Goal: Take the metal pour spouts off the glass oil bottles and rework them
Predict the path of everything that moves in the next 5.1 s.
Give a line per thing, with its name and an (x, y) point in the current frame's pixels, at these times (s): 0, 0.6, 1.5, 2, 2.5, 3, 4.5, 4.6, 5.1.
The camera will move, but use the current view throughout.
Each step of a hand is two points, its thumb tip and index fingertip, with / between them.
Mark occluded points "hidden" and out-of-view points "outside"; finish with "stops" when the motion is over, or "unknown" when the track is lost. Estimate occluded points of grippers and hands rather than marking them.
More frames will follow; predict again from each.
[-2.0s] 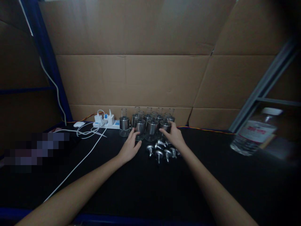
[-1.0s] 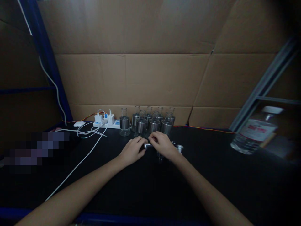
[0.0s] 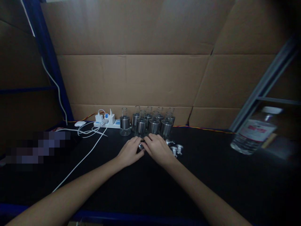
metal pour spout: (141, 146) (140, 144) (134, 139) (140, 142) (141, 141) (138, 142) (134, 138) (135, 140) (139, 143)
left hand: (143, 149)/(143, 146) (141, 147)/(140, 148) (137, 139)/(137, 138) (140, 144)/(141, 144) (140, 144)/(142, 144) (142, 143)/(141, 145) (138, 139)/(139, 138) (141, 141)/(140, 140) (143, 145)/(144, 143)

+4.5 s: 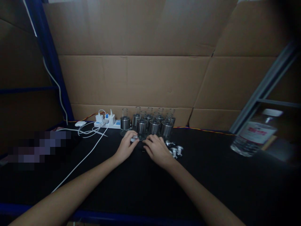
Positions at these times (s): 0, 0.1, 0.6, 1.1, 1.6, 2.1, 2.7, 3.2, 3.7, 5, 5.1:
metal pour spout: (135, 139) (135, 141) (139, 144) (141, 140) (142, 139) (141, 138) (142, 140) (141, 140) (140, 138) (144, 142) (144, 142)
left hand: (138, 140)/(139, 138) (141, 142)/(140, 140) (144, 146)/(144, 144) (141, 141)/(142, 140) (140, 141)/(143, 138) (139, 141)/(139, 139) (141, 143)/(141, 142) (141, 143)/(141, 142) (140, 140)/(139, 140) (144, 145)/(143, 145) (144, 145)/(142, 145)
right hand: (145, 146)/(143, 143) (145, 144)/(142, 140) (146, 145)/(141, 142) (144, 146)/(143, 140) (145, 143)/(145, 142) (147, 142)/(146, 141) (146, 141)/(147, 143) (148, 141)/(147, 143) (147, 141)/(144, 142) (149, 141)/(149, 141) (150, 140)/(149, 141)

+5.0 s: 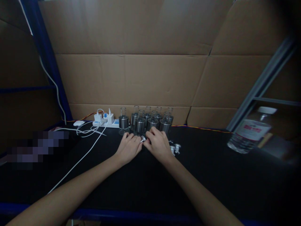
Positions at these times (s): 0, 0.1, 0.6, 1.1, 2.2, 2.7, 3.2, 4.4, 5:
metal pour spout: (142, 140) (142, 140) (142, 140) (142, 141) (138, 138) (139, 138) (141, 139) (145, 147) (135, 133)
left hand: (142, 143)/(141, 143) (142, 143)/(140, 143) (142, 144)/(140, 144) (143, 144)/(141, 145) (139, 140)/(137, 143) (139, 140)/(138, 143) (142, 141)/(140, 144) (144, 148)/(142, 147) (134, 135)/(136, 134)
right hand: (147, 139)/(147, 139) (148, 138)/(147, 139) (149, 138)/(148, 138) (149, 138)/(148, 138) (144, 139)/(142, 136) (142, 139)/(145, 140) (144, 138)/(147, 139) (165, 123)/(168, 129) (149, 138)/(151, 138)

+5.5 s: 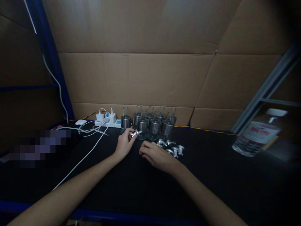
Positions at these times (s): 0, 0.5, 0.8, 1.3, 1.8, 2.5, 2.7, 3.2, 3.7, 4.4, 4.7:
metal pour spout: (136, 133) (137, 134) (135, 138) (131, 134) stops
metal pour spout: (160, 144) (160, 144) (160, 144) (160, 144) (158, 146) (158, 138) (157, 136) (156, 136) stops
left hand: (136, 136)/(135, 132) (136, 135)/(136, 133) (134, 139)/(134, 137) (128, 138)/(130, 137) (128, 140)/(137, 136) (147, 153)/(148, 145) (146, 156)/(148, 147) (144, 154)/(149, 146) (147, 151)/(147, 145) (150, 157)/(151, 151) (149, 156)/(153, 150)
right hand: (144, 155)/(141, 155) (146, 157)/(143, 153) (144, 154)/(142, 150) (160, 137)/(159, 138) (161, 146)/(153, 143) (160, 138)/(156, 134) (159, 137)/(155, 132) (156, 138)/(154, 133) stops

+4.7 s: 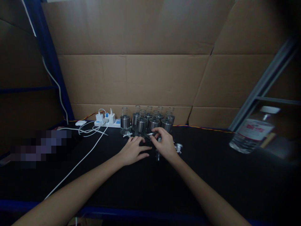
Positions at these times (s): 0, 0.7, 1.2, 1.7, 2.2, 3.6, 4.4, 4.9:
metal pour spout: (152, 134) (151, 140) (151, 140) (151, 140) (145, 141) (142, 142) stops
left hand: (148, 154)/(152, 148) (139, 147)/(143, 145) (140, 148)/(144, 146) (140, 148)/(144, 145) (143, 146)/(144, 139) (141, 145)/(145, 138) (139, 147)/(145, 136) (141, 149)/(148, 135)
right hand: (153, 136)/(152, 132) (153, 139)/(154, 138) (153, 139)/(154, 139) (153, 139)/(154, 139) (146, 141)/(149, 140) (142, 145)/(146, 145) (141, 148)/(142, 143) (142, 148)/(139, 144)

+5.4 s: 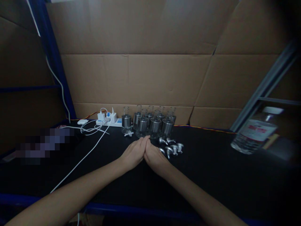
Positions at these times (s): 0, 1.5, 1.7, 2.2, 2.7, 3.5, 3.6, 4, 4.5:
metal pour spout: hidden (146, 145) (146, 145) (146, 145) (144, 145) (141, 144) (139, 144) (135, 140) (137, 144)
left hand: (144, 151)/(151, 137) (144, 150)/(149, 136) (145, 150)/(150, 137) (145, 151)/(150, 137) (144, 148)/(149, 135) (143, 146)/(147, 141) (141, 145)/(145, 142) (135, 142)/(140, 138) (138, 146)/(144, 142)
right hand: (144, 149)/(141, 143) (144, 150)/(144, 142) (145, 149)/(144, 142) (144, 149)/(144, 142) (147, 147)/(143, 141) (146, 147)/(144, 145) (145, 148)/(144, 146) (154, 138)/(151, 139) (158, 142)/(154, 140)

